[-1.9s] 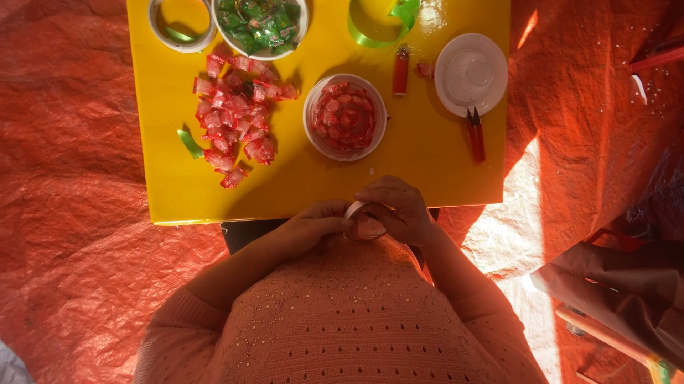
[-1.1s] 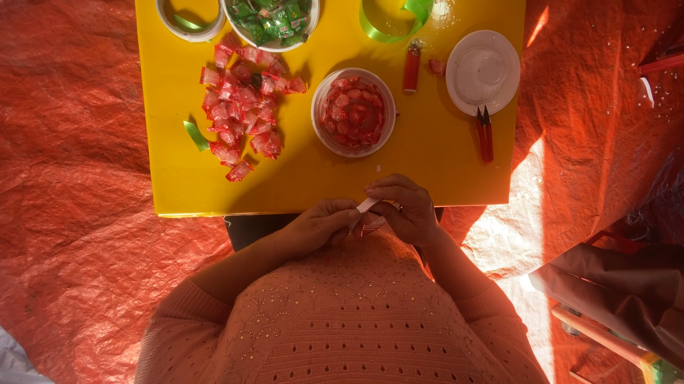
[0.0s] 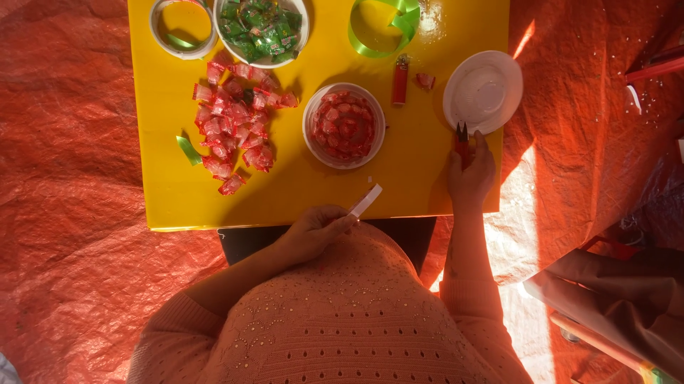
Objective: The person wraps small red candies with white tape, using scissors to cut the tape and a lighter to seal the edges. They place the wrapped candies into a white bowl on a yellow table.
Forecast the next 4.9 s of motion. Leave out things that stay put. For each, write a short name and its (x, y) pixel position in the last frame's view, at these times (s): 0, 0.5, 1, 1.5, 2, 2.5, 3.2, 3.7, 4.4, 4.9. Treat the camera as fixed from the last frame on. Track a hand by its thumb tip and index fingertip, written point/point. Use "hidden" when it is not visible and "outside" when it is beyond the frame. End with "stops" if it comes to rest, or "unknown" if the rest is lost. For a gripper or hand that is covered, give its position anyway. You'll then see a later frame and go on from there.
thin white tape roll: (364, 203) (362, 198) (345, 191) (344, 191) (342, 183) (341, 181) (320, 178) (306, 171) (305, 170) (296, 166)
red thread scissors: (463, 147) (436, 168) (370, 212) (376, 218) (372, 216) (367, 214) (405, 181) (406, 175) stops
left hand: (353, 215)/(355, 229) (352, 213)/(355, 225) (338, 212)/(353, 219) (344, 216)/(353, 216) (347, 210)/(355, 210) (345, 213)/(351, 214) (320, 202)/(324, 199) (306, 195)/(312, 191) (297, 192)/(302, 187) (268, 173)/(268, 166)
right hand: (457, 149)/(477, 132) (430, 167)/(435, 158) (345, 216)/(353, 194) (367, 216)/(361, 200) (359, 215)/(364, 197) (356, 215)/(358, 199) (389, 179)/(400, 165) (372, 165)/(375, 165) (365, 157)/(367, 160) (378, 167)/(379, 170)

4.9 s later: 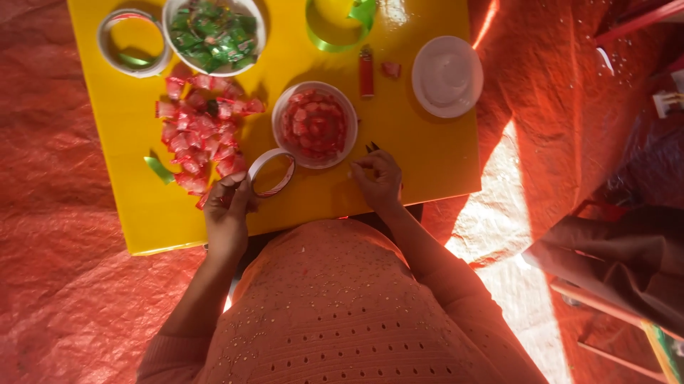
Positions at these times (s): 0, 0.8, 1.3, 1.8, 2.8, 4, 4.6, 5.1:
red wrapped candy: hidden hidden (274, 196) (297, 197) (295, 205) (304, 204) (300, 212) (300, 212)
small piece of white tape: (351, 166) (341, 156) (335, 184) (331, 198) (324, 207) stops
left hand: (244, 184)/(243, 176) (240, 193)/(242, 182) (289, 201)/(277, 170) (298, 205)/(302, 190) (297, 217)/(304, 188) (314, 215)/(323, 196) (325, 209)/(327, 204) (321, 206)/(324, 206)
right hand: (355, 162)/(356, 165) (345, 160)/(344, 160) (339, 185)/(339, 187) (333, 200)/(335, 201) (328, 208)/(330, 208) stops

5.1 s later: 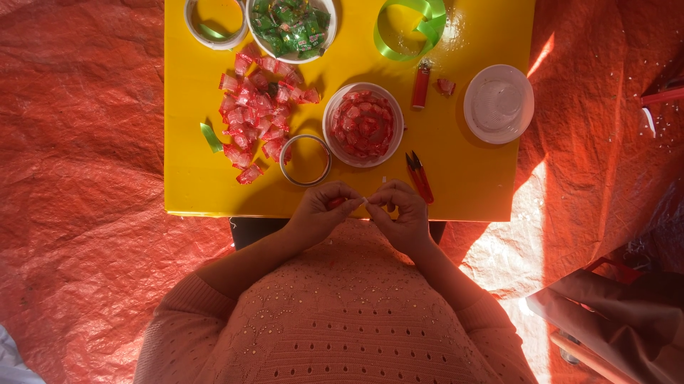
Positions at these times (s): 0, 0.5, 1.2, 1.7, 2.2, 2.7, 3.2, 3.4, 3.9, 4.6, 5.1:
red wrapped candy: (337, 202) (336, 203) (340, 191) (349, 187) (356, 190) stops
left hand: (358, 200)/(360, 201) (358, 197)/(361, 200) (351, 201)/(351, 168) (353, 198)/(357, 194) (355, 202)/(364, 189) (357, 207)/(364, 188) (355, 208)/(362, 189) (354, 205)/(362, 190) (355, 204)/(363, 190) (357, 199)/(359, 194) (360, 195)/(363, 196)
right hand: (368, 204)/(368, 202) (365, 202)/(367, 200) (374, 196)/(374, 195) (368, 199)/(369, 198) (363, 202)/(364, 201) (365, 200)/(366, 198) (364, 202)/(364, 202) (363, 202)/(363, 202) (364, 201)/(365, 202) (376, 198)/(381, 192) (378, 200)/(384, 192)

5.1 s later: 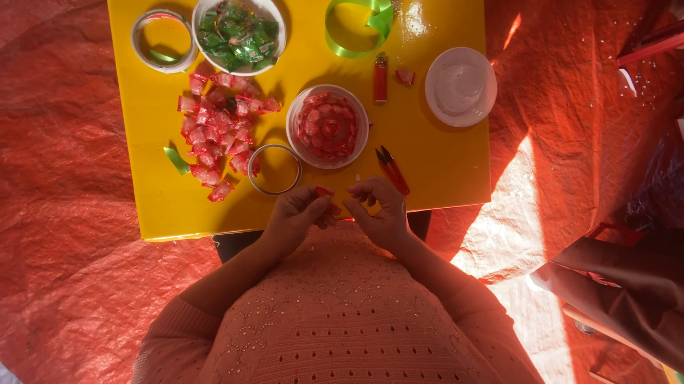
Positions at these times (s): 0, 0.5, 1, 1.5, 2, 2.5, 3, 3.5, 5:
left hand: (329, 197)/(333, 198) (328, 202)/(330, 197) (323, 196)/(335, 192) (327, 205)/(334, 192) (328, 210)/(332, 191) (329, 211)/(330, 190) (326, 210)/(327, 192) (329, 208)/(331, 193) (329, 192)/(326, 185)
right hand: (347, 200)/(352, 192) (328, 209)/(333, 197) (332, 206)/(337, 194) (337, 204)/(335, 199) (339, 202)/(338, 197) (337, 203)/(335, 197) (333, 205)/(331, 201) (335, 205)/(332, 200) (353, 192)/(353, 191)

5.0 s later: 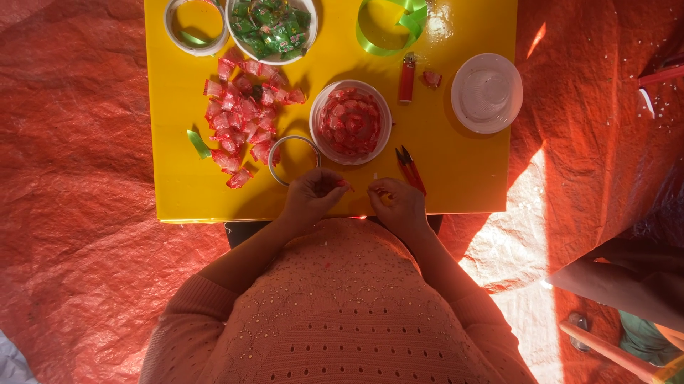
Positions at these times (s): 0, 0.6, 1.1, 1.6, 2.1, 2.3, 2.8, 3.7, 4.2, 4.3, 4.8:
red wrapped candy: (344, 185) (356, 188) (355, 199) (354, 200) (355, 199) (352, 195) (352, 187) (360, 153) stops
left hand: (347, 187)/(345, 180) (347, 188)/(347, 183) (349, 199)/(352, 191) (346, 199)/(349, 202) (347, 199)/(350, 201) (343, 192)/(344, 192) (346, 191)/(345, 186) (345, 165)/(345, 105) (347, 160)/(358, 102) stops
right hand: (370, 189)/(370, 188) (355, 189)/(355, 175) (357, 206)/(354, 209) (350, 205)/(351, 192) (362, 194)/(358, 195) (373, 186)/(375, 187) (362, 195)/(364, 185) (365, 153)/(367, 156) (365, 153)/(364, 156) (365, 150)/(365, 154) (368, 160)/(373, 149)

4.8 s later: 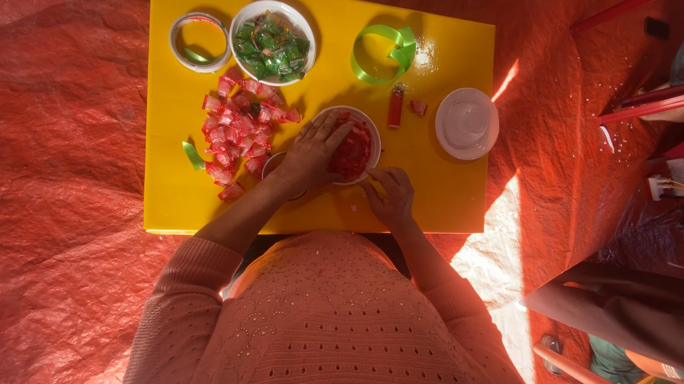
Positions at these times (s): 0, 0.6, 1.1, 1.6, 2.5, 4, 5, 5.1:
left hand: (342, 181)/(353, 122) (250, 154)/(227, 126) (228, 155)/(211, 131) (225, 144)/(214, 137) (280, 174)/(278, 157) (286, 174)/(286, 159) (332, 221)/(335, 214) (339, 221)/(343, 212)
right hand: (362, 180)/(367, 170) (388, 186)/(394, 180) (390, 183)/(397, 178) (391, 182)/(396, 178) (389, 182)/(396, 178) (391, 181)/(398, 174) (323, 234)/(326, 221) (322, 232)/(328, 221)

